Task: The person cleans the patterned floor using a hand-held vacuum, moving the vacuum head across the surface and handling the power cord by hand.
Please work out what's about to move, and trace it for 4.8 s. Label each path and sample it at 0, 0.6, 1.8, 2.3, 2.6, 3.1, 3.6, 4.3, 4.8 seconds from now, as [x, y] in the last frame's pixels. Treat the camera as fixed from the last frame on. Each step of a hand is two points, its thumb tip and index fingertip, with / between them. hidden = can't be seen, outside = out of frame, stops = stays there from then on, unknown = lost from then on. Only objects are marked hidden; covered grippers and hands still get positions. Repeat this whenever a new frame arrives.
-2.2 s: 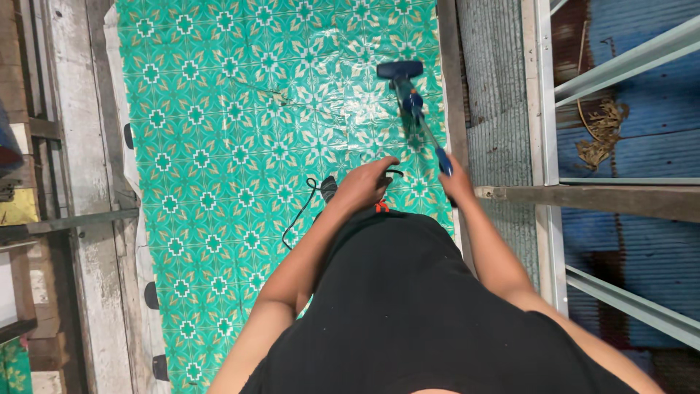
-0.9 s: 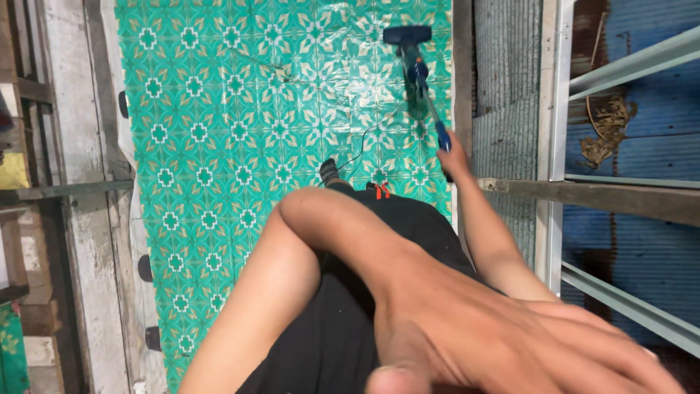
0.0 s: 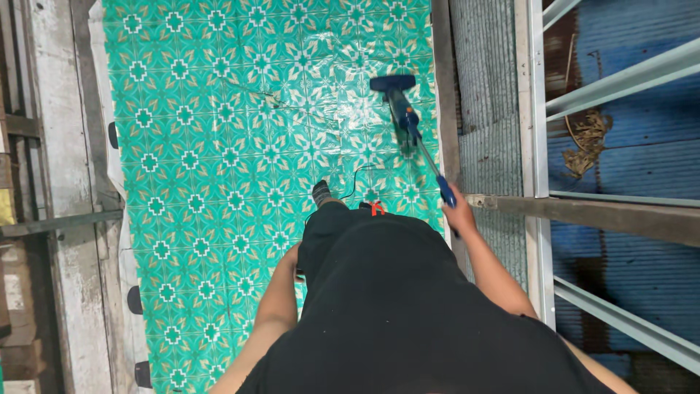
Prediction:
blue stick vacuum cleaner: [410, 120] [405, 104] [414, 150] [404, 78] [413, 104] [416, 165] [416, 94] [422, 131] [428, 140]
black power cord: [353, 188] [353, 188] [343, 222] [362, 212] [360, 199] [389, 200] [365, 192] [389, 177] [420, 142]
left hand: [311, 238]/[308, 248] [307, 196]/[307, 202] [330, 222]/[328, 225] [327, 230]/[332, 222] [336, 208]/[337, 211] [356, 201]/[354, 205] [337, 201]/[340, 198] [356, 185]/[351, 194] [373, 174]/[371, 178]
right hand: [441, 206]/[450, 179] [427, 178]/[435, 152] [453, 234]/[462, 211] [423, 123]/[424, 127] [439, 173]/[441, 179] [447, 261]/[445, 251] [433, 151]/[442, 162] [454, 207]/[462, 216] [454, 225]/[457, 237]

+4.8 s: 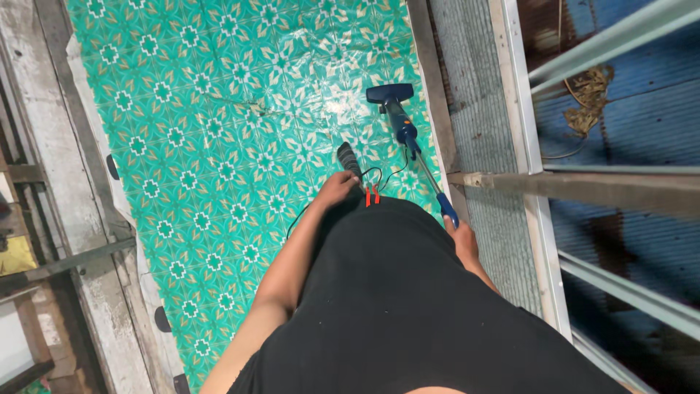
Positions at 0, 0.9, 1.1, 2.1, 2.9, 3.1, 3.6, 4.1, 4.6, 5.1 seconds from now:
blue stick vacuum cleaner: [408, 135] outside [387, 4] outside outside outside outside outside outside outside
black power cord: [365, 172] [338, 89] [342, 58] [350, 33] [337, 23] [339, 2] outside outside outside outside
left hand: [357, 179]/[356, 183] [334, 95]/[329, 104] [345, 61]/[337, 63] [345, 42]/[343, 42] [332, 24]/[329, 30] [333, 3]/[329, 10] outside outside outside outside
right hand: [446, 217]/[451, 227] [410, 48]/[413, 53] [425, 77]/[428, 85] outside [418, 34]/[424, 17] outside outside outside outside outside

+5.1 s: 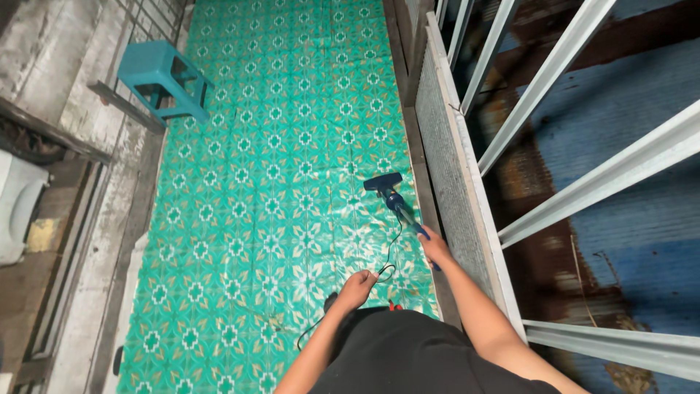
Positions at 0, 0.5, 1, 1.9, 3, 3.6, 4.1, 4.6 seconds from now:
blue stick vacuum cleaner: [396, 204] [419, 259] [399, 213] [386, 238] [321, 175] [319, 217] [328, 271] [302, 206]
black power cord: [383, 271] [385, 282] [380, 273] [380, 271] [305, 237] [314, 263] [306, 301] [281, 267]
left hand: [377, 273]/[369, 285] [379, 284]/[374, 299] [373, 278]/[368, 293] [374, 274]/[370, 289] [298, 241]/[299, 253] [309, 264]/[308, 275] [299, 303]/[297, 314] [274, 272]/[272, 284]
right hand: [417, 235]/[420, 225] [469, 323]/[466, 306] [443, 248]/[444, 239] [440, 302]/[442, 283] [343, 205]/[350, 200] [342, 272]/[348, 251] [375, 356]/[374, 324] [335, 266]/[339, 245]

